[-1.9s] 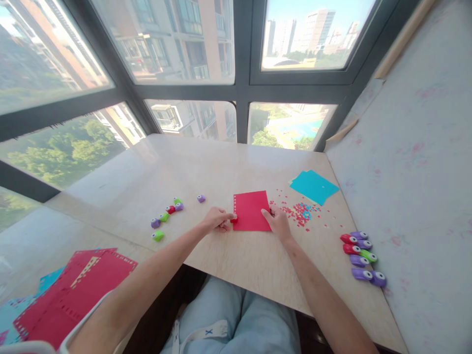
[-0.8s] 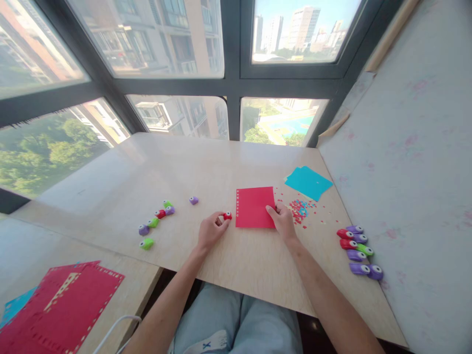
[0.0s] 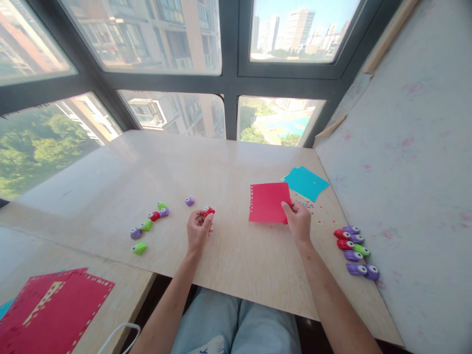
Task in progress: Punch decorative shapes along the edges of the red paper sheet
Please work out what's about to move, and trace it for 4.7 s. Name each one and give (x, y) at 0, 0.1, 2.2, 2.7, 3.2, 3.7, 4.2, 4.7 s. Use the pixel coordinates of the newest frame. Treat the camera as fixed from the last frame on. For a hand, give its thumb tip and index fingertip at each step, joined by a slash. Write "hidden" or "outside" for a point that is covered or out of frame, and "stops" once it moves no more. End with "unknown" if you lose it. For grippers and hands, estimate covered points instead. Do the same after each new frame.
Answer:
red paper sheet: (269, 203) (267, 204) hidden hidden (252, 216) stops
red craft punch: (209, 211) (209, 212) (328, 238) (332, 233) stops
left hand: (212, 213)/(206, 214) (212, 214)/(206, 215) (329, 241)/(322, 243) (327, 239)/(324, 238) (324, 248)/(323, 252) (345, 289)/(323, 276) (347, 294)/(329, 279) (348, 298)/(330, 281)

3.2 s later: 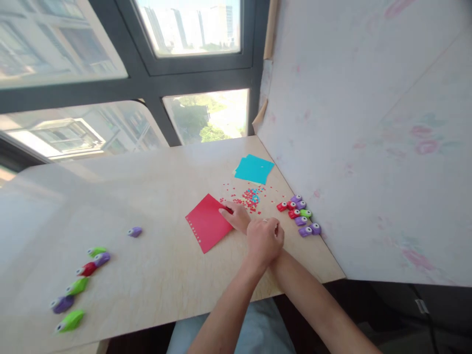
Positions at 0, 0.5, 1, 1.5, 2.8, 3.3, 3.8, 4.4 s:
left hand: (277, 226)/(278, 230) (299, 255)/(284, 250) (300, 259)/(289, 251) (302, 263)/(290, 252) (302, 262)/(290, 256) (299, 261)/(289, 258) (226, 254)/(230, 253) (40, 322)/(42, 311)

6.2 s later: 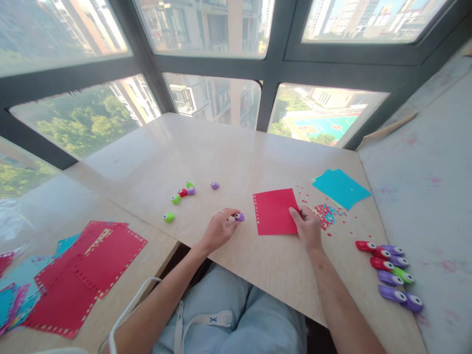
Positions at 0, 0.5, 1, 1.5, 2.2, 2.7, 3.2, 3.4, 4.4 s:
purple craft punch: (239, 217) (252, 218) (252, 218) (253, 219) (253, 218) (252, 218) (254, 220) stops
left hand: (237, 222)/(240, 214) (248, 221)/(253, 216) (248, 223)/(255, 216) (249, 223)/(256, 217) (249, 223)/(255, 216) (249, 223)/(255, 216) (251, 224)/(257, 217) (253, 224)/(258, 218) (255, 224)/(255, 221)

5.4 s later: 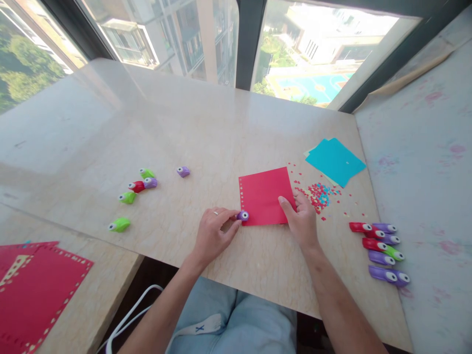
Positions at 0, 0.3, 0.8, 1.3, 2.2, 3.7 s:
red paper sheet: (265, 198) (265, 198) (265, 198) (265, 198) (262, 198) (279, 190)
left hand: (239, 221)/(241, 216) (239, 221)/(241, 215) (239, 212)/(224, 224) (249, 216)/(232, 224) (250, 217)/(233, 214) (245, 220)/(240, 213)
right hand: (281, 198)/(281, 192) (281, 198)/(281, 193) (281, 199)/(281, 194) (280, 199)/(280, 193) (279, 199)/(278, 193) (297, 194)/(296, 189)

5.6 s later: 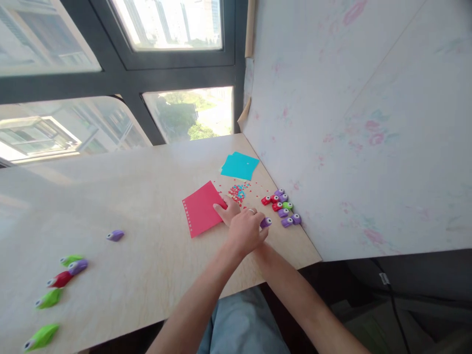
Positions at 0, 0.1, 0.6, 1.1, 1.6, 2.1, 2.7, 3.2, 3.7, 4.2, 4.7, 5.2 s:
left hand: (264, 226)/(262, 224) (266, 226)/(264, 225) (260, 217)/(260, 210) (275, 241)/(266, 246) (277, 250)/(270, 250) (283, 254)/(276, 250) (282, 255)/(276, 249) (284, 260)/(277, 253) (217, 248)/(214, 260) outside/(25, 309) (28, 314)/(29, 316) (49, 306)/(51, 301)

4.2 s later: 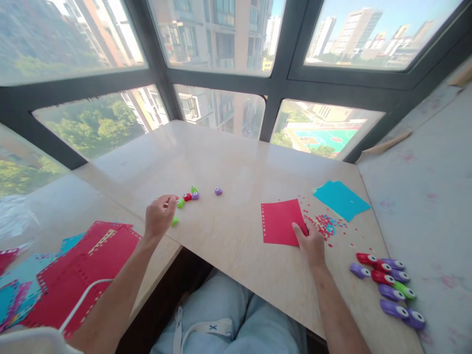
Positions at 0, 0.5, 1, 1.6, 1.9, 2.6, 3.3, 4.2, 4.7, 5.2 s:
green craft punch: (181, 204) (181, 204) (180, 203) (191, 208) (191, 208) (192, 208) (194, 203) (234, 220) (257, 229) (261, 231)
left hand: (174, 198)/(179, 200) (176, 203)/(174, 204) (181, 206)/(181, 203) (186, 199)/(181, 206) (190, 206)/(188, 204) (195, 211)/(195, 204) (199, 205)/(198, 199) (260, 231)/(263, 227) stops

